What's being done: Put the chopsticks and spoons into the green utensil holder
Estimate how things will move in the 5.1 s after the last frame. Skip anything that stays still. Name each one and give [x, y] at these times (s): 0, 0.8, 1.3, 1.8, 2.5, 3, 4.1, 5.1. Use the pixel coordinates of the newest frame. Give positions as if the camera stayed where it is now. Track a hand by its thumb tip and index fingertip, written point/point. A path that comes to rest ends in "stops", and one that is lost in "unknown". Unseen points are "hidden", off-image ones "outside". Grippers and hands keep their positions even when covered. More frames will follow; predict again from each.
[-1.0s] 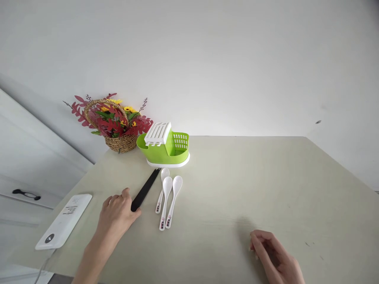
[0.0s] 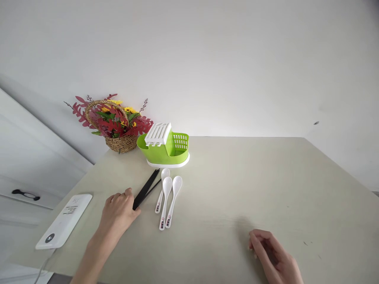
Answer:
bunch of black chopsticks: [145, 191] [145, 191] [139, 189] [164, 198] [208, 199] [212, 199] [208, 215] [208, 215]
left hand: [133, 207]/[131, 200] [132, 206]/[133, 202] [127, 213]/[130, 203] [153, 219]/[151, 221] [204, 211]/[201, 214] [204, 213]/[203, 213] [184, 202]/[173, 190] [172, 196]/[159, 188]

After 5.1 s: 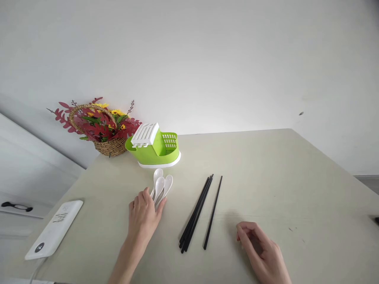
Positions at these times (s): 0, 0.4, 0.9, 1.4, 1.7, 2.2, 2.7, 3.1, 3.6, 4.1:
green utensil holder: [154, 149] [154, 149] [154, 149] [154, 149] [154, 149] [154, 149] [154, 149] [154, 149] [154, 149] [166, 147]
bunch of white spoons: [159, 192] [159, 191] [159, 191] [195, 193] [233, 199] [243, 201] [243, 203] [243, 205] [243, 213] [243, 213]
left hand: [162, 197]/[149, 190] [161, 198]/[154, 196] [160, 197]/[156, 195] [194, 204]/[191, 195] [228, 210]/[228, 199] [239, 211]/[240, 202] [237, 214]/[239, 200] [240, 223]/[234, 203] [164, 146]/[154, 133] [173, 146]/[166, 131]
right hand: [240, 230]/[239, 237] [241, 230]/[239, 237] [241, 230]/[238, 237] [242, 230]/[239, 237] [257, 226]/[251, 230] [274, 229]/[269, 233] [269, 226]/[265, 233] [269, 227]/[265, 234] [267, 228]/[265, 235] [265, 230]/[263, 234]

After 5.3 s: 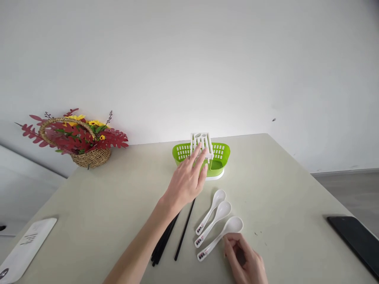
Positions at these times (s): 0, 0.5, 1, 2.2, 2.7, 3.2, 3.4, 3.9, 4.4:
bunch of black chopsticks: [169, 231] [169, 231] [169, 231] [172, 222] [172, 222] [172, 227] stops
pair of black chopsticks: hidden hidden hidden hidden hidden [169, 223] [169, 221] [167, 220] [177, 229]
left hand: [208, 168]/[210, 150] [163, 205]/[162, 203] [157, 232]/[155, 237] [164, 239]/[157, 248] [163, 239]/[157, 248] [158, 238]/[157, 249] [157, 238]/[156, 249] [149, 240]/[150, 255] [150, 246]/[149, 264]

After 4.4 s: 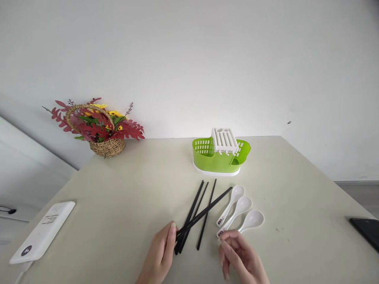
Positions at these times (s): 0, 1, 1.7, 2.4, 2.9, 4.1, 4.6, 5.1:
pair of black chopsticks: [200, 215] [236, 229] [234, 232] [235, 232] [236, 236] [209, 264] [202, 232] [180, 115]
left hand: [175, 229]/[173, 247] [175, 230]/[179, 252] [181, 238]/[183, 257] [180, 237]/[183, 258] [185, 247]/[186, 264] [218, 259]/[220, 255] [207, 217]/[212, 231] [187, 95]/[185, 100]
right hand: [223, 239]/[215, 240] [244, 223]/[231, 229] [241, 225]/[227, 232] [242, 227]/[228, 233] [242, 229]/[229, 237] unknown

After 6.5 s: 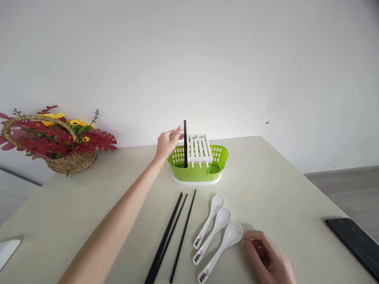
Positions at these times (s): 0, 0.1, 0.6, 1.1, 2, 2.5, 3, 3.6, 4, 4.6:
pair of black chopsticks: [165, 237] [165, 237] [165, 237] [165, 237] [165, 237] [165, 237] [165, 237] [166, 236] [165, 234] [157, 228]
left hand: [184, 127]/[185, 133] [170, 125]/[176, 130] [158, 170]/[156, 177] [175, 204]/[166, 209] [177, 210]/[168, 210] [177, 208]/[169, 209] [177, 206]/[168, 208] [176, 214]/[170, 211] [173, 213]/[171, 210] [170, 210]/[169, 205]
right hand: [247, 240]/[245, 243] [246, 240]/[245, 243] [246, 242]/[246, 237] [247, 242]/[245, 237] [247, 243]/[246, 236] [248, 243]/[246, 238] stops

